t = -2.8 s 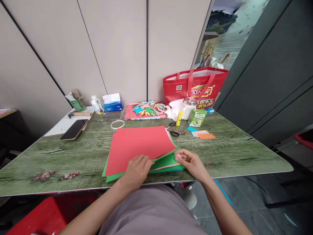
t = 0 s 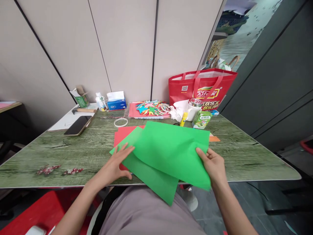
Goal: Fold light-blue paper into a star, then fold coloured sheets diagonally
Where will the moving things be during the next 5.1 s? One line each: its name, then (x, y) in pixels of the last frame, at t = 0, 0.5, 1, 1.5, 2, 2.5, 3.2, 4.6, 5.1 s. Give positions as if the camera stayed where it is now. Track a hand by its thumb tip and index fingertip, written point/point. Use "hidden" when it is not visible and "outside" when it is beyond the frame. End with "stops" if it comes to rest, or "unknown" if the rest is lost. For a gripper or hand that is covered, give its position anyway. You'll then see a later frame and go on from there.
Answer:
bright green paper sheet: (174, 150) (188, 150) (176, 160) (165, 170) (152, 167) (149, 174) (145, 174) (143, 126) (141, 124)
lighter green paper sheet: (144, 166) (148, 166) (141, 152) (123, 164) (118, 160) hidden hidden hidden hidden
stack of coloured paper sheets: (125, 136) (125, 136) (125, 136) (142, 133) (143, 131) (142, 134) (143, 131) (143, 120) (141, 120)
left hand: (133, 173)/(134, 148) (134, 186)/(137, 165) (135, 163)/(133, 171) (118, 158)/(114, 149) (115, 145)/(110, 141) (117, 145)/(110, 140) (117, 150)/(116, 146) (118, 125)/(115, 125) (118, 131)/(115, 137)
right hand: (196, 150)/(195, 148) (208, 149)/(207, 147) unknown

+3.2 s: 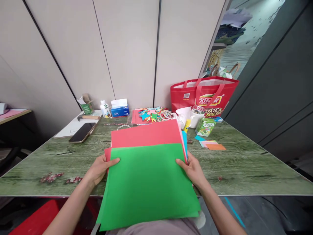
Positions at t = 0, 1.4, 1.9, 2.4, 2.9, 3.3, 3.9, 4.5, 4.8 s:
bright green paper sheet: (148, 183) (146, 133) (145, 131) (147, 132) (145, 131) (145, 135) (146, 140) (147, 138) (147, 137)
stack of coloured paper sheets: (147, 138) (146, 128) (145, 127) (147, 129) (145, 131) (145, 136) (146, 141) (147, 138) (147, 138)
left hand: (121, 158)/(119, 153) (122, 133)/(118, 132) (122, 139)/(118, 144) (123, 137)/(121, 129) (115, 127)/(116, 119) (116, 125)/(116, 119) (117, 133)/(117, 123) (120, 134)/(117, 124) (120, 129)/(118, 121)
right hand: (177, 158)/(176, 151) (171, 134)/(171, 133) (165, 139)/(164, 136) (167, 139)/(165, 136) (167, 140)/(165, 136) (166, 141)/(166, 136) (177, 131)/(178, 128) (176, 131)/(178, 129) (173, 138)/(170, 132)

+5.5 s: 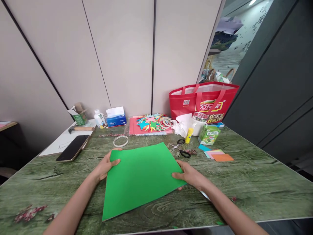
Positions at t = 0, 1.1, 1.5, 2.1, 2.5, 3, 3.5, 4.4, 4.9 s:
bright green paper sheet: (142, 175) (152, 172) (152, 173) (153, 174) (153, 168) stops
stack of coloured paper sheets: (142, 175) (152, 171) (152, 172) (152, 172) (139, 182) stops
left hand: (122, 160)/(121, 150) (134, 151)/(133, 144) (132, 150)/(131, 143) (136, 168)/(141, 161) (136, 191)/(146, 174) (124, 202)/(142, 192) (125, 181)/(137, 173) (128, 198)/(139, 172) (129, 193)/(138, 176)
right hand: (172, 173)/(169, 167) (159, 151)/(156, 146) (160, 151)/(157, 145) (159, 151)/(157, 146) (164, 162)/(159, 152) (189, 190)/(171, 182) (187, 185)/(169, 175) (177, 184)/(168, 177) (145, 156)/(141, 151)

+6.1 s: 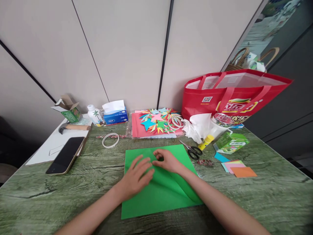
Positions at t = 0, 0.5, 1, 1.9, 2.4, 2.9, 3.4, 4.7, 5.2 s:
bright green paper sheet: (164, 175) (167, 176) (166, 182) (166, 182) (167, 186) (167, 183) (161, 178) (154, 141) (158, 157)
left hand: (148, 176)/(155, 172) (154, 183)/(164, 178) (151, 186)/(159, 174) (148, 179)/(156, 168) (145, 182)/(152, 171) (142, 176)/(152, 170) (129, 168)/(138, 160) (113, 152)/(127, 155) (133, 163)/(134, 156)
right hand: (153, 163)/(153, 158) (155, 158)/(153, 150) (158, 159)/(157, 160) (165, 157)/(161, 157) (166, 158)/(163, 159) (162, 161)/(162, 144) (163, 225)/(154, 169) (189, 140)/(186, 133) (208, 167)/(213, 158)

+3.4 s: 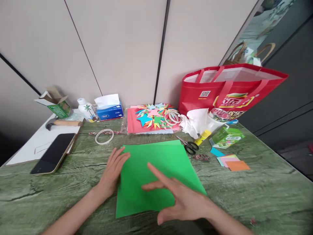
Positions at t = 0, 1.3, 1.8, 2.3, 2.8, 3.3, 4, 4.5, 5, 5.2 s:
bright green paper sheet: (156, 175) (151, 140) (155, 156) (161, 177) (161, 178) (163, 179) (161, 176) (159, 173) (157, 171) (156, 170)
left hand: (123, 166)/(133, 157) (105, 149)/(121, 152) (127, 161)/(129, 153) (132, 172)/(136, 166) (130, 168)/(128, 155) (135, 175)/(139, 161) (141, 181)/(146, 172) (134, 180)/(145, 171) (130, 180)/(143, 171) (128, 180)/(142, 170)
right hand: (159, 225)/(150, 166) (187, 135)/(184, 127) (207, 162)/(212, 153) (137, 223)/(133, 206) (154, 167)/(148, 154) (159, 162)/(155, 160) (160, 161)/(158, 160) (162, 158)/(161, 160) (164, 157)/(162, 157) (164, 157)/(161, 155)

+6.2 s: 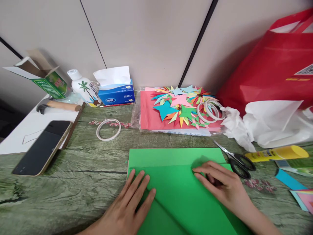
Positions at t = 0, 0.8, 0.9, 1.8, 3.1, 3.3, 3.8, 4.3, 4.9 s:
bright green paper sheet: (183, 198) (183, 197) (183, 197) (185, 197) (183, 197) (183, 198) (187, 204) (184, 198) (183, 199)
left hand: (138, 207)/(156, 195) (141, 204)/(156, 191) (142, 204)/(157, 191) (147, 201)/(156, 189) (145, 207)/(154, 191) (149, 213)/(154, 191) (149, 212)/(154, 191) (148, 209)/(152, 186) (149, 204)/(148, 181)
right hand: (199, 177)/(193, 173) (200, 175)/(195, 174) (200, 175)/(195, 174) (202, 169)/(201, 172) (201, 171)/(200, 175) stops

